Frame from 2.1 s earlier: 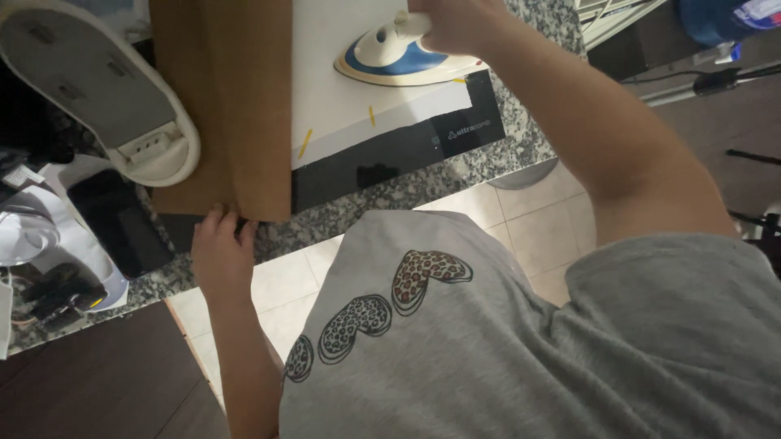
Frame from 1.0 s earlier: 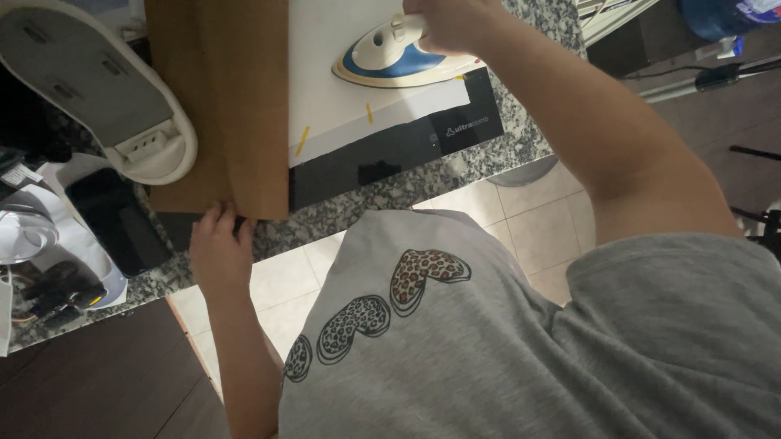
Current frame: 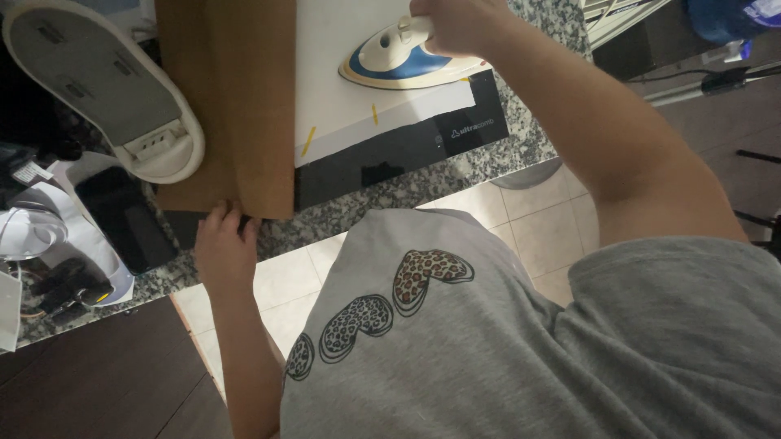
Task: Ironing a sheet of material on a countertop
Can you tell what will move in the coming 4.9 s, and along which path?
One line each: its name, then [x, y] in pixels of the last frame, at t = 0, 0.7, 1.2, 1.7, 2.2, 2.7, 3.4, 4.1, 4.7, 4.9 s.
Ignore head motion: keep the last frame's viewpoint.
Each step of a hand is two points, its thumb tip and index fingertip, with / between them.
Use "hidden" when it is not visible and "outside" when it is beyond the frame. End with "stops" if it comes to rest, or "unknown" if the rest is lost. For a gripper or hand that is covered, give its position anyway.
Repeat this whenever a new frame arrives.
white and blue clothes iron: [410, 56] [410, 56] [410, 58] [409, 55] [416, 44] stops
right hand: [436, 41]/[427, 36] [435, 40]/[425, 34] [438, 41]/[427, 37] [436, 38]/[426, 31] [437, 30]/[430, 12] [438, 25]/[430, 10] [444, 22]/[438, 7] [447, 28]/[439, 18] [444, 26]/[433, 15] [444, 28]/[437, 23]

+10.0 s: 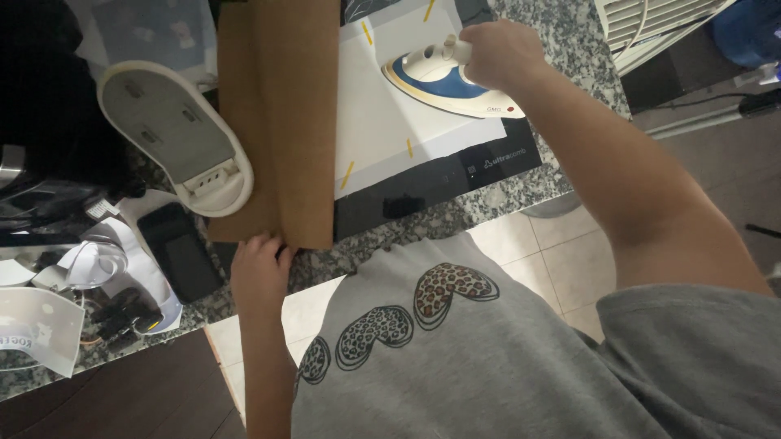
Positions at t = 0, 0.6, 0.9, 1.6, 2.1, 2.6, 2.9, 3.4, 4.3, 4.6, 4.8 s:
left hand: [289, 248]/[282, 243] [288, 249]/[281, 246] [292, 248]/[285, 256] [293, 245]/[284, 244] [276, 252]/[279, 239] [274, 254]/[281, 238] [272, 254]/[281, 243] [275, 248]/[282, 236] [261, 241]/[261, 228] [329, 192]/[328, 180] [372, 161]/[373, 155]
right hand: [478, 66]/[467, 64] [475, 66]/[465, 58] [479, 67]/[464, 60] [473, 66]/[461, 48] [467, 71]/[465, 48] [469, 65]/[465, 45] [468, 68]/[462, 49] [468, 71]/[461, 49] [467, 71]/[460, 51] [466, 65]/[461, 48] [468, 67]/[460, 57]

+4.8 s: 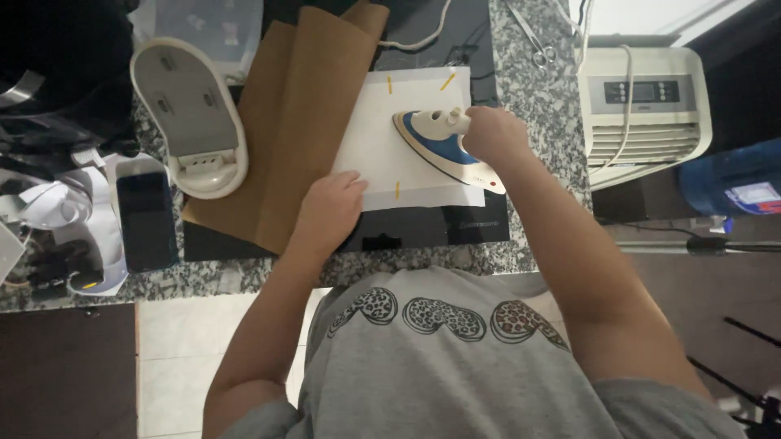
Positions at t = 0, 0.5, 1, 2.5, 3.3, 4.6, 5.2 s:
left hand: [362, 192]/[364, 186] [382, 188]/[381, 185] [383, 191]/[377, 191] [383, 185]/[377, 194] stops

